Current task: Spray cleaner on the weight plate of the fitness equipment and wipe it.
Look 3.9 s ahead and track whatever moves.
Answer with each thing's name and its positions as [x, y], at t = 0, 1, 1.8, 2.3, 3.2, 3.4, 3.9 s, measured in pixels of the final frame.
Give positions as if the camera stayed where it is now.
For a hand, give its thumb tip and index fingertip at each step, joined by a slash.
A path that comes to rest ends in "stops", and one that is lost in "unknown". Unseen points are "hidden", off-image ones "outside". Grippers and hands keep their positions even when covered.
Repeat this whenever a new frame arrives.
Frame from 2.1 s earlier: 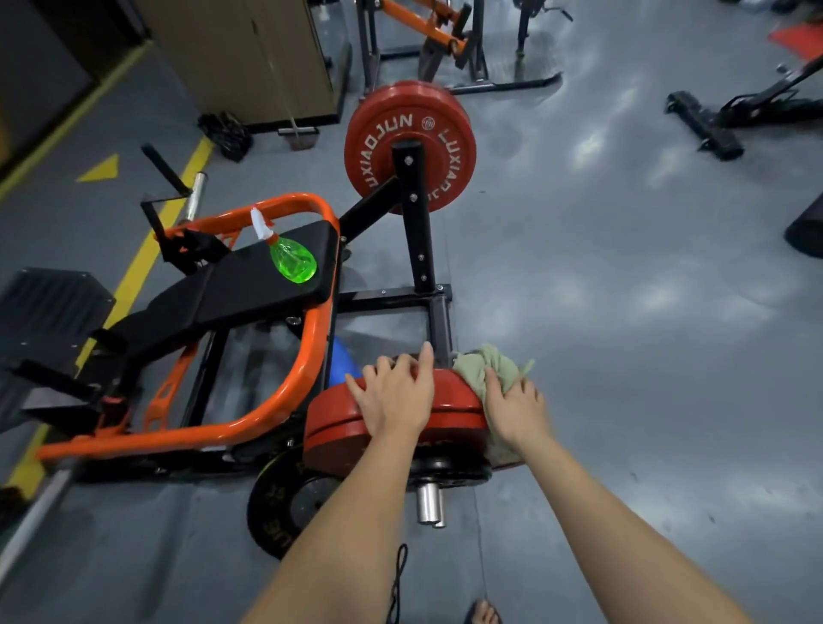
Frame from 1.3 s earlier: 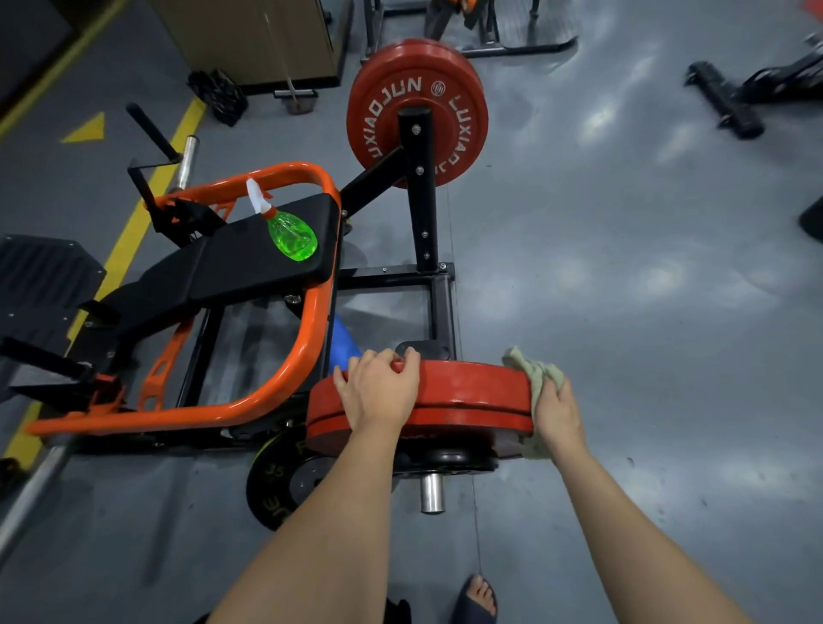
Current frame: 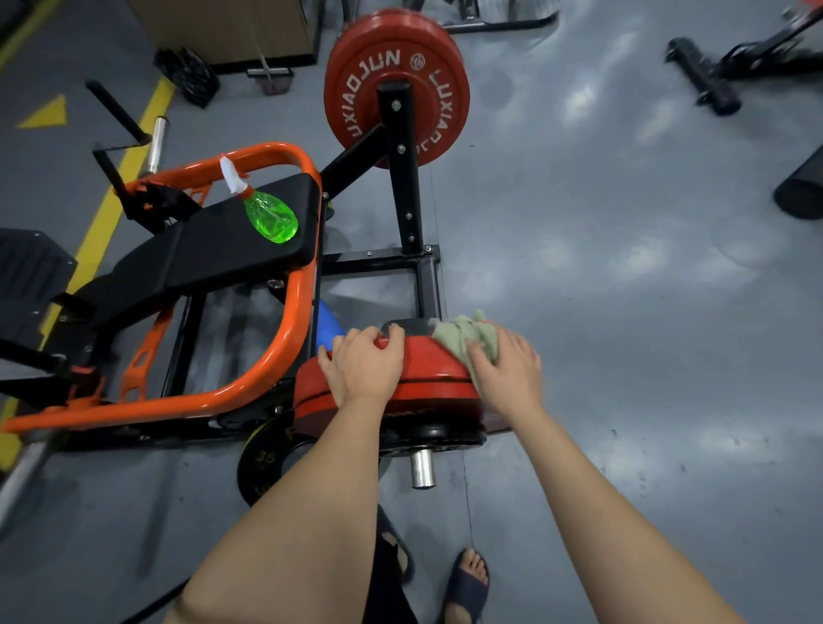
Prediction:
light green cloth: [465, 340] [441, 352] [494, 363] [428, 354] [500, 369] [461, 352] [505, 379]
left hand: [391, 324]/[386, 343] [327, 338]/[337, 366] [428, 425]/[392, 325] [397, 419]/[383, 332] [393, 416]/[399, 337] stops
right hand: [472, 343]/[475, 333] [395, 342]/[419, 342] [498, 353]/[503, 335] [423, 372]/[409, 344] [509, 350]/[506, 335] [440, 370]/[441, 343] [519, 348]/[529, 348]

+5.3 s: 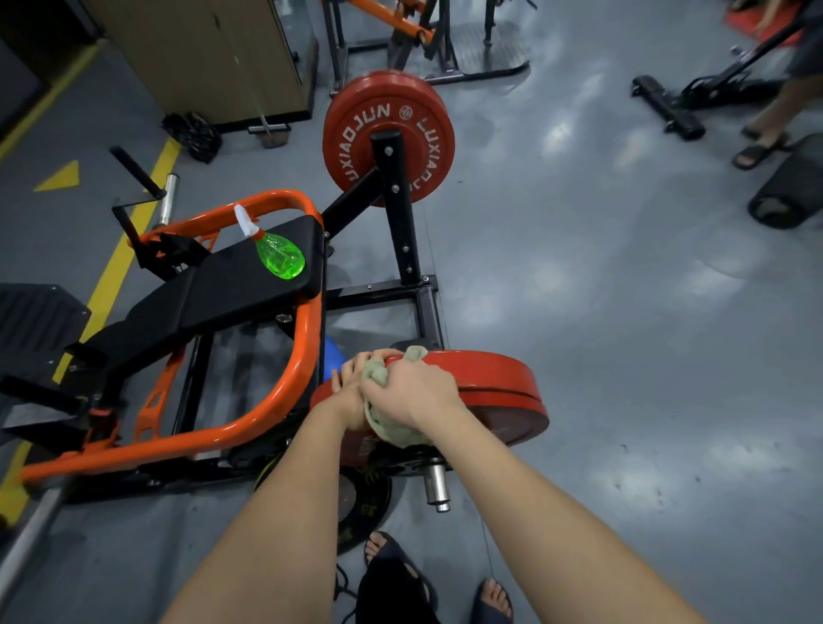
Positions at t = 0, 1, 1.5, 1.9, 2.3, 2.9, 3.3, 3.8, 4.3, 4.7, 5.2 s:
light green cloth: [390, 405] [451, 380] [501, 376] [477, 372] [426, 370] [521, 397] [483, 370] [509, 353] [514, 364] [497, 372] [492, 375]
pair of red weight plates: [432, 399] [425, 400] [418, 398] [405, 400] [414, 403] [423, 399] stops
left hand: [391, 393]/[394, 351] [392, 411]/[389, 357] [377, 430]/[378, 360] [347, 446]/[345, 375] [336, 468]/[317, 389] [404, 327]/[405, 339] [391, 345]/[372, 355] [397, 344]/[389, 355] [393, 345]/[390, 362] stops
right hand: [373, 375]/[390, 383] [368, 382]/[387, 371] [510, 342]/[518, 354] [417, 355]/[444, 351] [349, 390]/[361, 376] [515, 349]/[519, 379] [427, 372]/[436, 340] [506, 342]/[517, 348] [507, 354]/[506, 353] [478, 360]/[493, 341] [457, 360]/[482, 358]

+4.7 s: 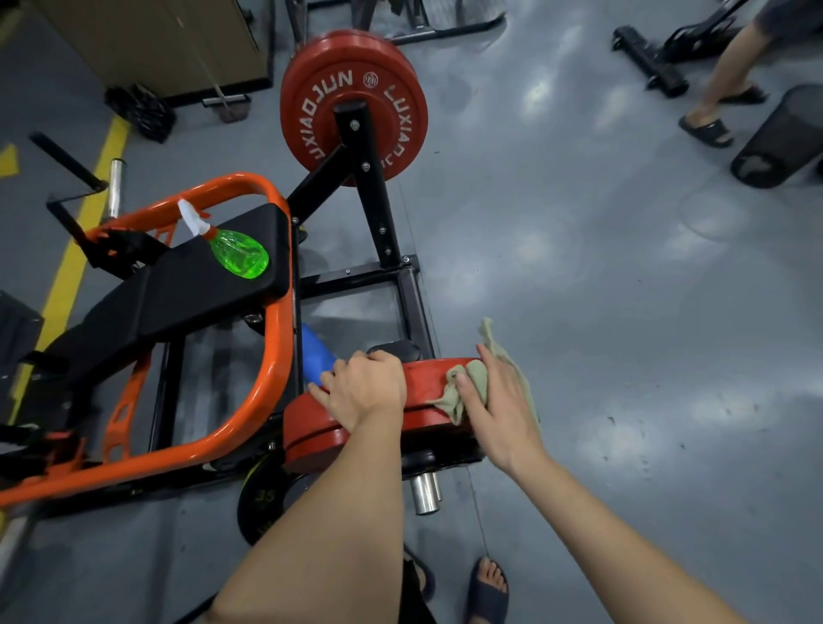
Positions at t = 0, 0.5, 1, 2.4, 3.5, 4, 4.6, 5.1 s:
light green cloth: [482, 382] [477, 386] [502, 387] [422, 379] [442, 373] [390, 384] [492, 370] [370, 408]
pair of red weight plates: [405, 409] [407, 411] [408, 407] [402, 412] [386, 420] [406, 418] [397, 417] [406, 421]
left hand: [368, 358]/[367, 371] [370, 358]/[368, 373] [370, 358]/[370, 378] [317, 380]/[326, 389] [378, 446]/[326, 348] [377, 442]/[336, 363] [386, 452]/[353, 365] [392, 456]/[370, 406]
right hand: [461, 373]/[477, 346] [438, 375]/[465, 364] [511, 349]/[510, 369] [392, 353]/[418, 360] [449, 358]/[439, 342] [347, 405]/[351, 349] [462, 350]/[485, 358] [388, 394]/[430, 335]

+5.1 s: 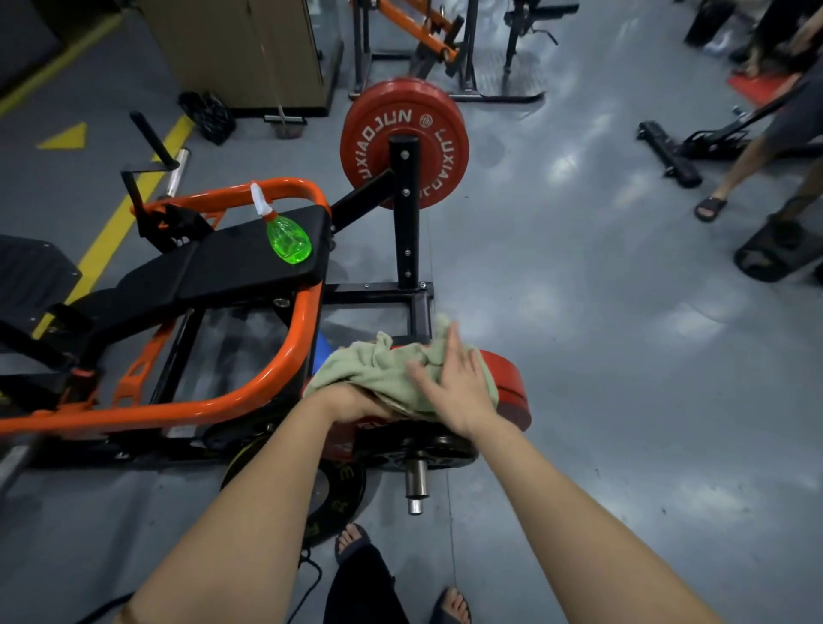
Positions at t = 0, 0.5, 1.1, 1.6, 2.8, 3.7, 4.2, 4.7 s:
light green cloth: [392, 373] [421, 374] [445, 378] [343, 396] [489, 422] [508, 377] [447, 372] [442, 363]
pair of red weight plates: [418, 396] [397, 386] [377, 396] [395, 394] [414, 387] [402, 395] [398, 396] [396, 388]
left hand: [404, 420]/[386, 382] [389, 420]/[375, 343] [314, 383]/[318, 364] [288, 394]/[311, 374] [432, 396]/[432, 326] [474, 403]/[470, 345] [401, 399]/[401, 351] [353, 428]/[349, 359]
right hand: [412, 360]/[454, 322] [416, 324]/[490, 327] [464, 335]/[499, 376] [350, 415]/[371, 377] [520, 391]/[522, 390] [498, 378]/[496, 377] [393, 368]/[407, 336] [439, 368]/[438, 345]

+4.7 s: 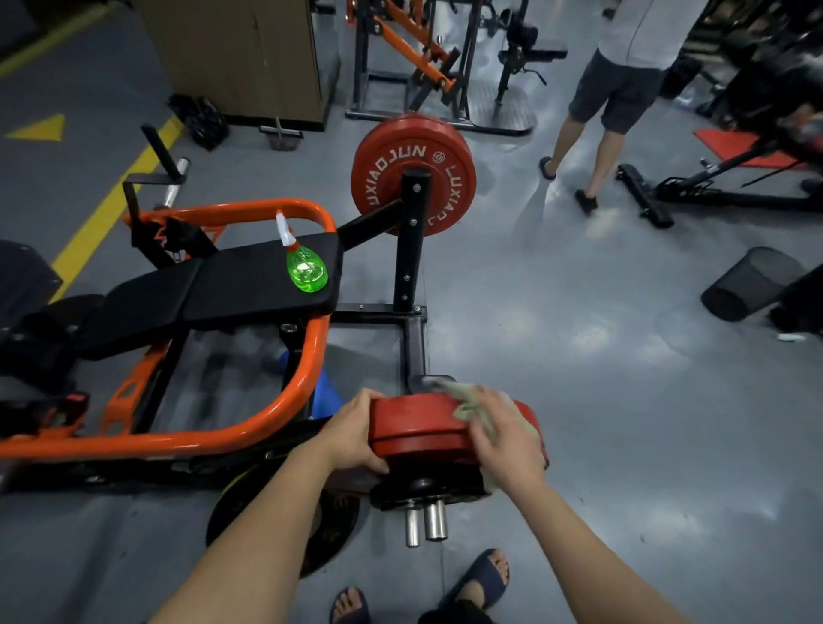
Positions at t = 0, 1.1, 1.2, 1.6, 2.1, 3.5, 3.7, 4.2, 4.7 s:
light green cloth: [478, 412] [478, 407] [424, 410] [456, 334] [408, 410] [490, 391] [522, 404] [541, 422] [540, 425]
left hand: [389, 474]/[384, 403] [389, 468]/[383, 401] [385, 466]/[378, 404] [392, 464]/[385, 397] [394, 451]/[384, 405] [411, 471]/[391, 386] [453, 462]/[441, 373] [520, 464]/[517, 388] [528, 461]/[513, 401]
right hand: [476, 418]/[473, 393] [457, 409]/[463, 393] [414, 407]/[407, 381] [440, 355]/[447, 324] [372, 437]/[364, 432] [481, 396]/[483, 382] [514, 402]/[521, 393] [537, 415]/[541, 414] [539, 413]/[537, 417]

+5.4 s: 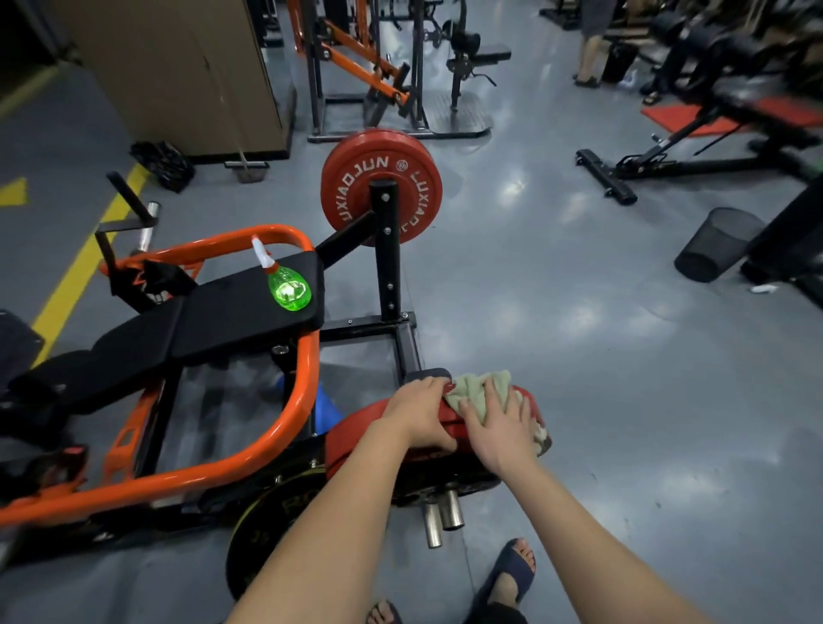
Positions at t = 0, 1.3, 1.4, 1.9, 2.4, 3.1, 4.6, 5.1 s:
light green cloth: [486, 399] [448, 392] [499, 388] [391, 416] [511, 394] [528, 406] [429, 409] [493, 395]
left hand: [456, 445]/[449, 382] [387, 466]/[378, 403] [387, 466]/[379, 401] [380, 465]/[373, 409] [383, 466]/[371, 400] [503, 449]/[485, 380] [416, 458]/[406, 394] [394, 466]/[386, 400]
right hand: [467, 400]/[490, 377] [449, 402]/[451, 382] [496, 385]/[502, 383] [394, 435]/[385, 412] [512, 393]/[515, 385] [535, 396]/[526, 406] [405, 423]/[400, 399] [475, 385]/[477, 374]

